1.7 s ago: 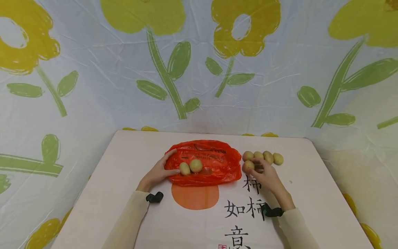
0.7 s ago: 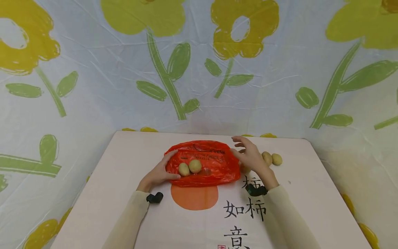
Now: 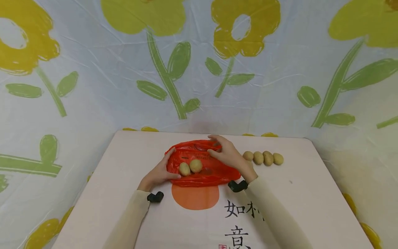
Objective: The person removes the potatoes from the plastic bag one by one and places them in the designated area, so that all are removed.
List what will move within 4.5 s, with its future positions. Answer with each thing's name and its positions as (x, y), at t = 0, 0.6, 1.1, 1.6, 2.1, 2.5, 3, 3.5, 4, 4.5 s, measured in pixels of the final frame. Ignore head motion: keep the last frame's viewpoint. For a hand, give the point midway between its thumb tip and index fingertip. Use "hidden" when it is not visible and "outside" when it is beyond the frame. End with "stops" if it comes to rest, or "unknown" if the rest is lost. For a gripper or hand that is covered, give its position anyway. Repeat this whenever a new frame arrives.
right hand: (209, 144) (199, 142) (192, 144) (192, 152) (192, 155) (192, 162) (193, 164) stops

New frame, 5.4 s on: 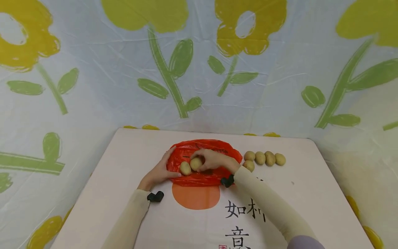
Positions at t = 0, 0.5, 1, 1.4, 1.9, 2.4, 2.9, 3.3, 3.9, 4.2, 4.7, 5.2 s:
round yellow potato: (196, 164) (196, 163) (203, 157) (222, 153) (248, 155) (261, 162) (262, 166) (262, 167) (261, 170) stops
right hand: (194, 166) (194, 164) (202, 157) (222, 154) (248, 155) (260, 162) (263, 166) (263, 168) (262, 169) (262, 169) (263, 167) (256, 156)

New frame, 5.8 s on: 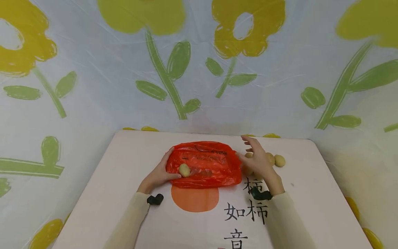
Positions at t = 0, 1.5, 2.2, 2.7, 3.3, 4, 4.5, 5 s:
oval pale yellow potato: (184, 170) (184, 170) (184, 170) (184, 170) (184, 170) (184, 170) (185, 169) (189, 159)
right hand: (240, 146) (190, 162) (189, 155) (187, 154) (185, 168) (184, 171) (183, 170) (188, 161)

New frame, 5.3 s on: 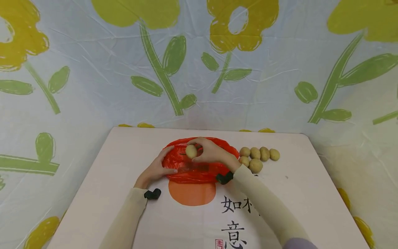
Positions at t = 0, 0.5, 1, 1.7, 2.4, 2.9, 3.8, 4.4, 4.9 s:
oval pale yellow potato: (192, 151) (207, 150) (229, 149) (255, 155) (267, 159) (269, 166) stops
right hand: (190, 153) (207, 151) (231, 152) (256, 156) (267, 160) (271, 166) (269, 168) stops

